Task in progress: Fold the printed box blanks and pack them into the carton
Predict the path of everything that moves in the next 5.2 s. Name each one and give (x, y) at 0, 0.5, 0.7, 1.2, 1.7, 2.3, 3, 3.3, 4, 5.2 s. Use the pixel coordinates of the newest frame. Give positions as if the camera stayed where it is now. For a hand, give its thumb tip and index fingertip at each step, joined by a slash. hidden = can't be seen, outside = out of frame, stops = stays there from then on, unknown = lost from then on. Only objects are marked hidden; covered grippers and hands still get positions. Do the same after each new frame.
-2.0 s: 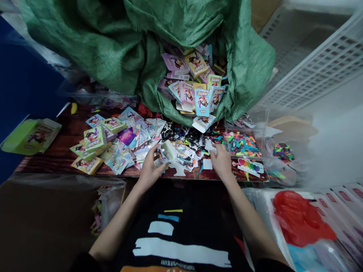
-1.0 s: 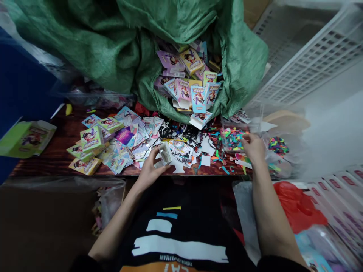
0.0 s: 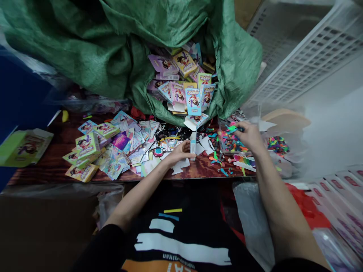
light blue printed box: (193, 145) (174, 163) (169, 164) (169, 165) (170, 160) (170, 160) (160, 161) (159, 161) (146, 159) (141, 158)
handful of small colorful balloons: (234, 129) (192, 160) (192, 163) stops
thin yellow cord trinket: hidden hidden hidden hidden hidden hidden (165, 139) (165, 139) (165, 139) (173, 138)
left hand: (197, 156)/(195, 144) (177, 175)/(180, 159) (173, 174)/(174, 160) (174, 175)/(174, 159) (172, 173)/(168, 155) (168, 170)/(166, 154) (159, 171)/(155, 154) (158, 172)/(153, 154) (149, 167)/(140, 152) (143, 167)/(135, 151)
right hand: (233, 131)/(229, 130) (200, 163)/(193, 161) (207, 157)/(202, 157) (203, 163)/(200, 161) (203, 149)/(206, 149) (174, 154)/(174, 157) (175, 139)/(174, 143) (174, 134)/(173, 135) (176, 128)/(178, 132) (182, 134)/(187, 137)

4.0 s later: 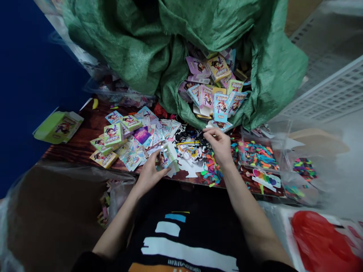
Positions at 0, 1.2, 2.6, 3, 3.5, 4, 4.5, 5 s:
light blue printed box: (167, 158) (162, 156) (171, 160) (173, 159) (196, 174) (196, 170) (191, 171) (188, 167)
thin yellow cord trinket: (190, 143) (202, 142) hidden hidden hidden hidden hidden hidden
left hand: (168, 167)/(162, 150) (164, 165)/(157, 148) (172, 171)/(166, 153) (174, 171)/(169, 152) (197, 194)/(200, 169) (199, 191)/(204, 166) (189, 188)/(192, 163) (182, 175)/(188, 157)
right hand: (205, 133)/(206, 138) (211, 140)/(214, 144) (220, 172)/(216, 170) (228, 158)/(229, 162) (215, 146)/(214, 152) (197, 149)/(193, 152) (206, 162)/(207, 163) (198, 169)/(197, 170)

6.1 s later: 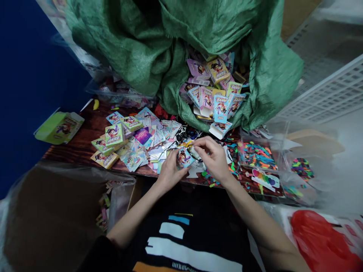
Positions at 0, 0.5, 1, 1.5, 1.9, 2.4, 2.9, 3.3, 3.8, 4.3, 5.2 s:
light blue printed box: (185, 157) (187, 155) (187, 154) (184, 154) (186, 156) (188, 160) (179, 160) (174, 156) (181, 158) (182, 157) (194, 171)
left hand: (186, 167)/(182, 151) (190, 163)/(184, 147) (180, 162)/(184, 146) (180, 161)/(182, 145) (180, 164)/(183, 148) (182, 169)/(185, 152) (176, 169)/(175, 152) (173, 167)/(169, 150) (179, 168)/(178, 151) (183, 168)/(179, 150) (191, 172)/(190, 158)
right hand: (196, 148)/(194, 149) (199, 159)/(202, 139) (197, 152)/(195, 157) (195, 157)/(189, 154) (197, 151)/(192, 147) (194, 161)/(191, 168) (198, 139)/(192, 141) (193, 136)/(190, 134) (210, 150)/(210, 150) (194, 161)/(189, 157) (202, 159)/(200, 150)

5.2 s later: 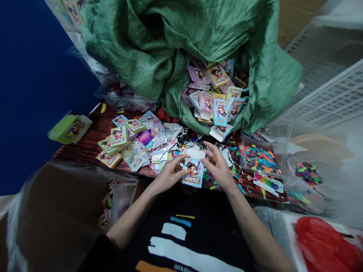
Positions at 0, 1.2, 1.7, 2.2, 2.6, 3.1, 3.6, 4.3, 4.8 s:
light blue printed box: (193, 172) (194, 178) (195, 182) (142, 140) (118, 132) (117, 131) (116, 130) (58, 174) (62, 191)
bunch of green and yellow printed boxes: (117, 142) (117, 142) (117, 142) (117, 142) (117, 142) (115, 141) (113, 141) (70, 183) (76, 197)
left hand: (189, 171)/(189, 158) (190, 178)/(191, 160) (191, 180)/(196, 169) (135, 142)/(132, 130) (108, 132)/(99, 126) (120, 160)/(90, 141) (117, 150)/(99, 130) unknown
right hand: (200, 158)/(198, 150) (197, 165)/(200, 169) (199, 175)/(195, 172) (195, 171)/(191, 166) (173, 167)/(168, 163) (133, 138)/(122, 116) (121, 133)/(114, 123) (89, 167)/(66, 155) (77, 203)/(72, 186)

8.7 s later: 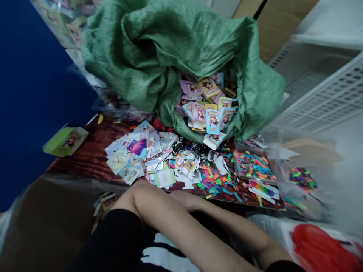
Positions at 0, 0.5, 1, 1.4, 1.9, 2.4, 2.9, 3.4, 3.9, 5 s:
blue box blank with white flap: (214, 140) (214, 140) (214, 140) (220, 136) (177, 185) (148, 169) (151, 166) (154, 162) (148, 162) (152, 163)
small pastel picture card: hidden hidden hidden hidden hidden (159, 143) (163, 147) (159, 161) stops

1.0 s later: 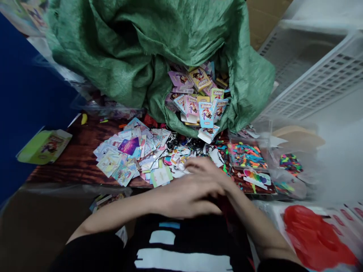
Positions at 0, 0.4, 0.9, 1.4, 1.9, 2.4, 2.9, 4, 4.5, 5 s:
blue box blank with white flap: (209, 134) (215, 129) (173, 182) (142, 169) (145, 166) (148, 161) (142, 162) (146, 163) (157, 166) (163, 162)
small pastel picture card: hidden hidden hidden (151, 142) (155, 147) (151, 163) (151, 163) (151, 163) hidden hidden
right hand: (188, 163)/(183, 161) (218, 134)/(215, 129) (176, 179)/(171, 176) (160, 140)/(161, 130) (174, 140)/(176, 141) (183, 154)/(184, 157) (193, 160)/(190, 162) (189, 169)/(187, 168) (188, 163)/(185, 167) (185, 163)/(181, 166)

